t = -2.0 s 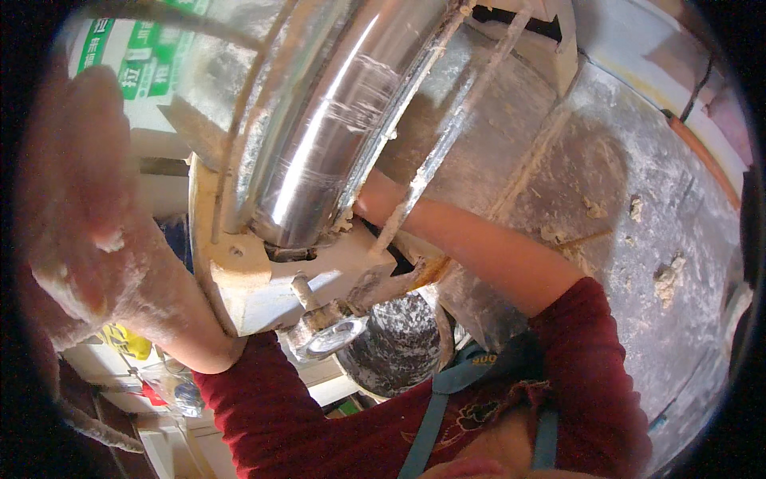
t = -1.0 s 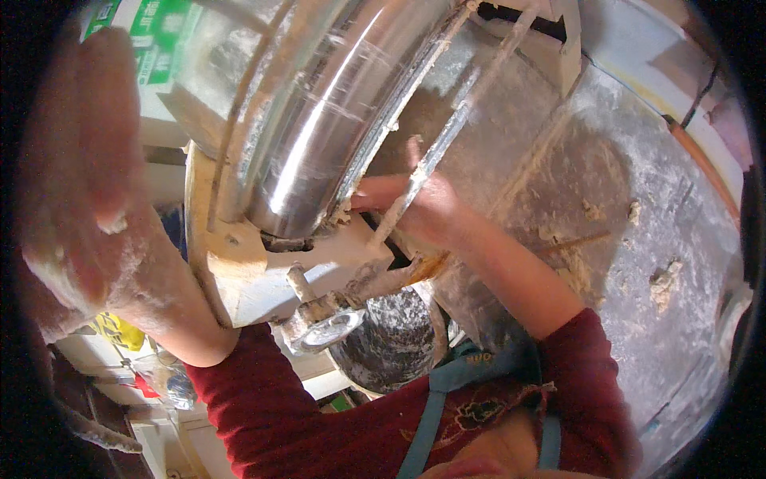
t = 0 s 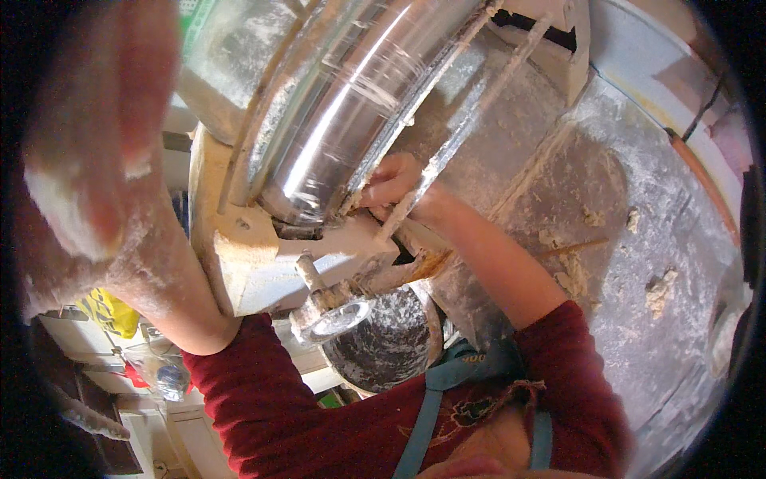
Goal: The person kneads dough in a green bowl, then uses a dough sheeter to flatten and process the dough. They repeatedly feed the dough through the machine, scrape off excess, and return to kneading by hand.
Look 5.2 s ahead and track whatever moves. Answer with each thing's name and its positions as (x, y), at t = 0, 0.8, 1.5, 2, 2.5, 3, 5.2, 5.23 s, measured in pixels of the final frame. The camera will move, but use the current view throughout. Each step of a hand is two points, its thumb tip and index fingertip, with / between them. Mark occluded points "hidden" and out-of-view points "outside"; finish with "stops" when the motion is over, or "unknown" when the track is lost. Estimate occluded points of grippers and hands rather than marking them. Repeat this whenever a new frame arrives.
right hand: (364, 199)/(354, 195) (502, 19)/(496, 5) (470, 59)/(465, 48) (540, 112)/(528, 108) (529, 44)/(471, 10) (458, 114)/(379, 128) (437, 177)/(391, 171) (429, 174)/(387, 170)

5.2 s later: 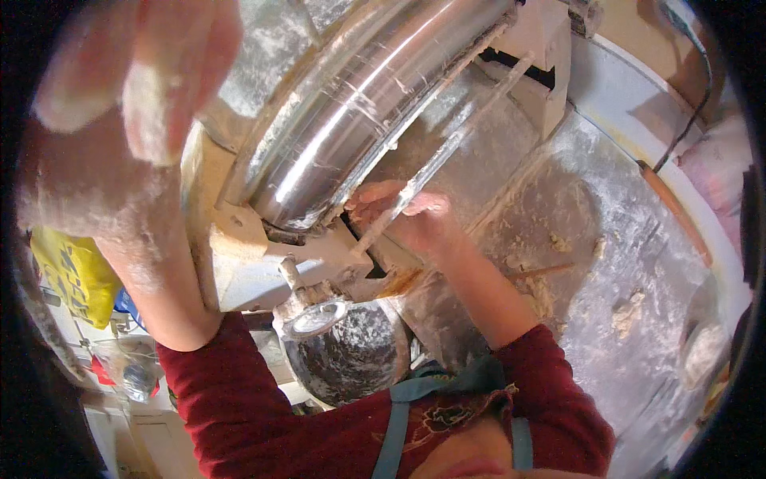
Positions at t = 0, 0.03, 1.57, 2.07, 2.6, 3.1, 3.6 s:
metal safety grille of the dough sheeter: (293, 14) (293, 11) outside outside outside hidden hidden
cleaver with blue handle: (652, 425) (652, 425) (652, 425) (652, 425) (635, 412) (424, 317) (427, 284)
right hand: (413, 198)/(370, 190) (406, 195)/(367, 188) (478, 165)/(513, 139) (571, 288)/(577, 272) (592, 431)/(617, 419) (505, 315)/(500, 278) (482, 292)/(490, 263)

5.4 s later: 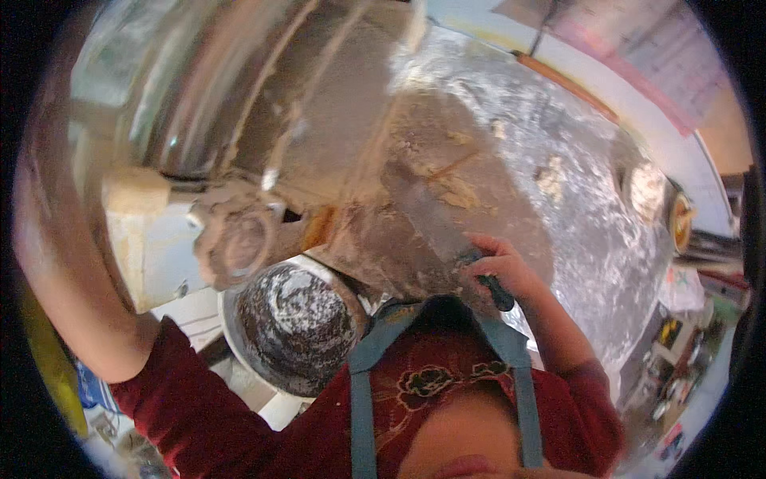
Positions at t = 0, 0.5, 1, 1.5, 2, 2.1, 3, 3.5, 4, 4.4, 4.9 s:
metal safety grille of the dough sheeter: hidden hidden outside hidden hidden hidden outside (272, 18) stops
cleaver with blue handle: (437, 225) (529, 238) (600, 275) (602, 288) stops
metal bowl of flour: (645, 192) (645, 192) (645, 192) (645, 192) (645, 192) (645, 192) (645, 192) (645, 192) (641, 318) (566, 438) (592, 429)
right hand: (475, 273)/(457, 244) (528, 313)/(537, 281) (584, 311)/(596, 298) (325, 124)/(317, 88) (350, 96)/(370, 59) (315, 123)/(321, 84) (459, 249)/(461, 233) (614, 210)/(621, 208) (610, 326)/(608, 315) (535, 441)/(534, 434) (573, 434)/(569, 431)

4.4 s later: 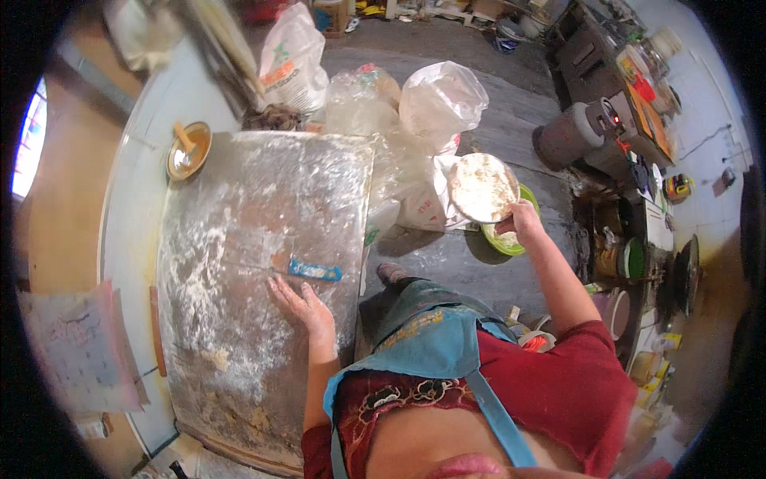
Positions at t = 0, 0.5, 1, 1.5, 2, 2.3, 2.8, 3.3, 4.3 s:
cleaver with blue handle: (273, 263) (273, 263) (273, 263) (275, 268) (332, 177) (313, 163) (232, 311) (240, 321) (244, 309)
metal bowl of flour: (483, 188) (484, 96) hidden hidden hidden hidden hidden hidden hidden
left hand: (304, 287)/(278, 277) (303, 288)/(276, 286) (312, 294)/(284, 291) (306, 280)/(280, 279) (294, 397)/(283, 393) (306, 453)/(300, 451) (321, 443)/(311, 449) (323, 441)/(315, 444) (295, 433)/(286, 439)
right hand: (505, 205)/(498, 209) (501, 110)/(500, 115) (431, 87)/(434, 91) (332, 274)/(294, 257) (370, 200)/(367, 202) (329, 179)/(335, 187) (235, 313)/(237, 306) unknown

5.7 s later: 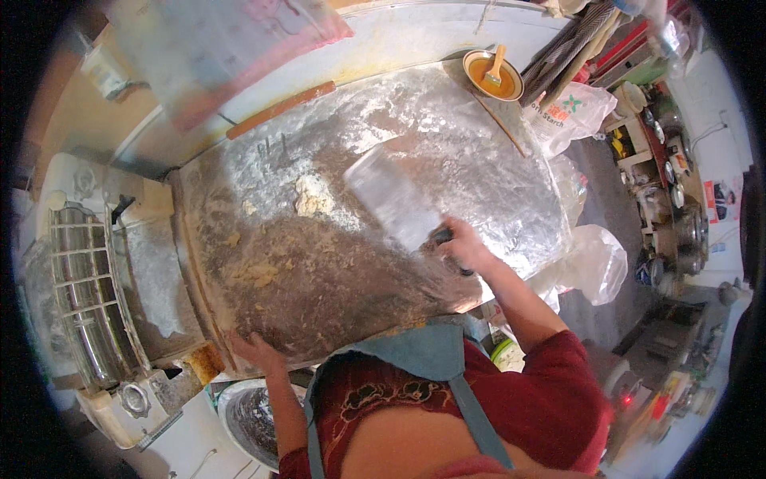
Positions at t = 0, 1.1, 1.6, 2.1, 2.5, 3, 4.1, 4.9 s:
cleaver with blue handle: (399, 204) (406, 108) (310, 184) (260, 179) (226, 152) (235, 246) (279, 160) (248, 179)
left hand: (254, 329)/(233, 327) (252, 347)/(240, 344) (257, 346)/(244, 342) (261, 347)/(245, 342) (263, 348)/(245, 343) (239, 316)/(220, 306) (244, 302)/(234, 290) (211, 233)/(195, 223)
right hand: (439, 246)/(436, 226) (418, 134)/(420, 131) (342, 174)/(344, 165) (287, 184)/(292, 177) (256, 158)/(260, 154) (258, 226)/(259, 218) (298, 161)/(305, 160) (269, 183)/(275, 182)

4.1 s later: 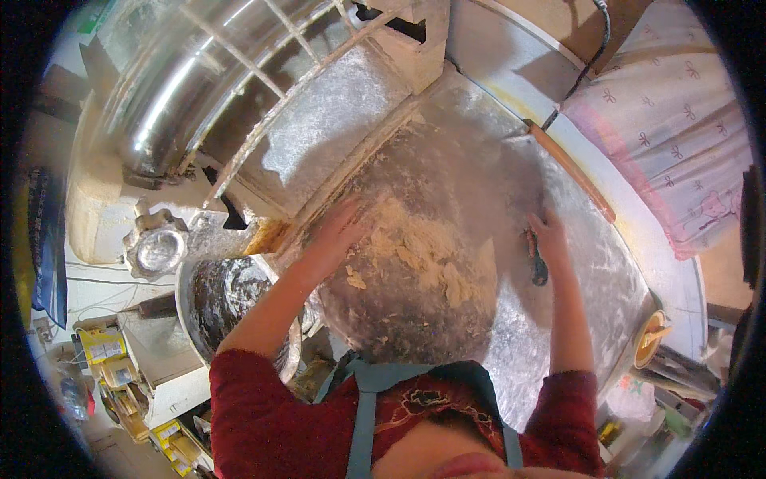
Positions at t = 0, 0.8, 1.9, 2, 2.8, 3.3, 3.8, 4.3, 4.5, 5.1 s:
cleaver with blue handle: (524, 192) (489, 165) (377, 233) (361, 233) (376, 182) (357, 161) (428, 155) (307, 232) (291, 234) (430, 274)
left hand: (359, 226)/(363, 205) (412, 148)/(410, 121) (379, 291)/(376, 276) (356, 291)/(359, 273) (351, 205)/(355, 195) (328, 215)/(328, 203) (399, 176)/(402, 173) (292, 289)/(298, 272) (257, 290)/(260, 272) (391, 295)/(391, 283)
right hand: (532, 214)/(534, 219) (497, 191)/(499, 196) (452, 335)/(458, 311) (471, 334)/(481, 311) (535, 338)/(553, 321) (536, 336)/(554, 320) (537, 337)/(554, 320) (539, 330)/(557, 315) stops

